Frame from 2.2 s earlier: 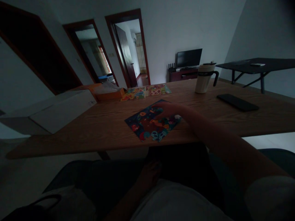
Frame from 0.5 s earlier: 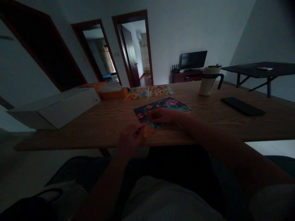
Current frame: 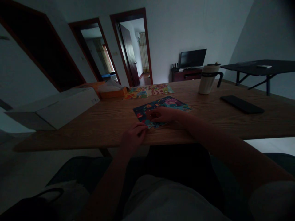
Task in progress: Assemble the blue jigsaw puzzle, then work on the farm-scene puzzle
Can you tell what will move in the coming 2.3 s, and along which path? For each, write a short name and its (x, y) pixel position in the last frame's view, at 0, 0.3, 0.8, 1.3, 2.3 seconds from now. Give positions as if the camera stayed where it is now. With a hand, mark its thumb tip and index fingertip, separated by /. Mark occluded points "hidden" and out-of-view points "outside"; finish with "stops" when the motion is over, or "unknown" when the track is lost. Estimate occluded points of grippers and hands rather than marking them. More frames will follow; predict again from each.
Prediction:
blue jigsaw puzzle: (161, 111) (161, 111) (160, 112) (160, 111) (147, 117)
left hand: (145, 129)/(148, 129) (149, 131)/(150, 129) (153, 130)/(154, 128) (156, 135)/(156, 133) (160, 141)/(166, 130)
right hand: (153, 121)/(151, 121) (153, 121)/(150, 122) (167, 101)/(168, 100) (172, 101)/(175, 102) (167, 104)/(170, 104)

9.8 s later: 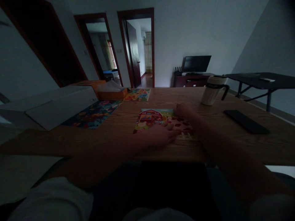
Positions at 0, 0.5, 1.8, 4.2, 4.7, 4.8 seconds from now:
green and blue puzzle piece: hidden hidden hidden (179, 109) (177, 102) (176, 101)
left hand: (176, 137)/(182, 131) (150, 109)/(149, 110) (142, 108)/(143, 107) (144, 111)/(143, 109) (144, 105)/(142, 101) (145, 104)/(143, 101)
right hand: (175, 110)/(176, 110) (171, 109)/(176, 108) (185, 102)/(185, 105) (179, 110)/(177, 109) (179, 103)/(181, 102) (177, 103)/(181, 102)

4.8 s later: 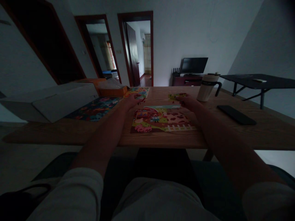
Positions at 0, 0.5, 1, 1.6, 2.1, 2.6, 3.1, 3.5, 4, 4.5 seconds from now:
green and blue puzzle piece: (173, 97) (160, 104) (159, 104) (168, 99) (180, 102) (190, 105) (190, 105) (190, 105) (190, 105) hidden
left hand: (144, 100)/(142, 98) (160, 108)/(159, 107) (160, 107)/(159, 100) (156, 102)/(155, 102) (142, 113)/(143, 113) (144, 114)/(144, 111) (144, 114)/(145, 111) (145, 115)/(145, 111) (145, 115)/(145, 112) (144, 108)/(144, 106)
right hand: (174, 99)/(177, 98) (163, 106)/(163, 105) unknown

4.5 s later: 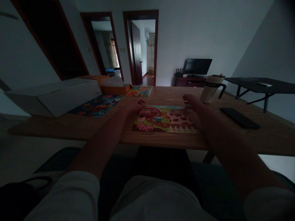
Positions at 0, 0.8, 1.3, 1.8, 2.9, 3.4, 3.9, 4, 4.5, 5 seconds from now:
pale blue-green puzzle piece: (178, 107) (180, 107) (179, 106) (174, 108) (187, 98) (189, 105) (190, 105) (191, 105) (193, 105) hidden
right hand: (183, 97)/(181, 97) (185, 99)/(185, 99) (182, 99)/(182, 100) (173, 104)/(174, 103) (187, 96)/(187, 93) (190, 104)/(192, 101) (175, 99)/(174, 100) (174, 99)/(174, 100) (171, 99)/(170, 99) (178, 110)/(178, 112)

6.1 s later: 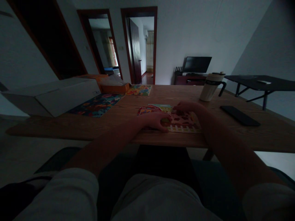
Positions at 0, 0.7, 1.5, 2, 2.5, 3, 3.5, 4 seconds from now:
farm-scene jigsaw puzzle: (166, 119) (166, 117) (166, 116) (165, 116) (164, 114) (161, 113) stops
pink cow-pattern puzzle piece: hidden (178, 112) (177, 108) (180, 101) (181, 105) hidden hidden hidden
left hand: (167, 132)/(172, 122) (166, 130)/(169, 118) (166, 129)/(170, 114) (167, 129)/(171, 112) (165, 127)/(168, 112) (162, 125)/(165, 113) stops
right hand: (173, 109)/(177, 114) (174, 112)/(176, 113) (176, 108)/(177, 111) (177, 101)/(179, 105) (182, 102)/(181, 99) (172, 108)/(172, 112) (168, 110)/(171, 113) (165, 108)/(170, 114)

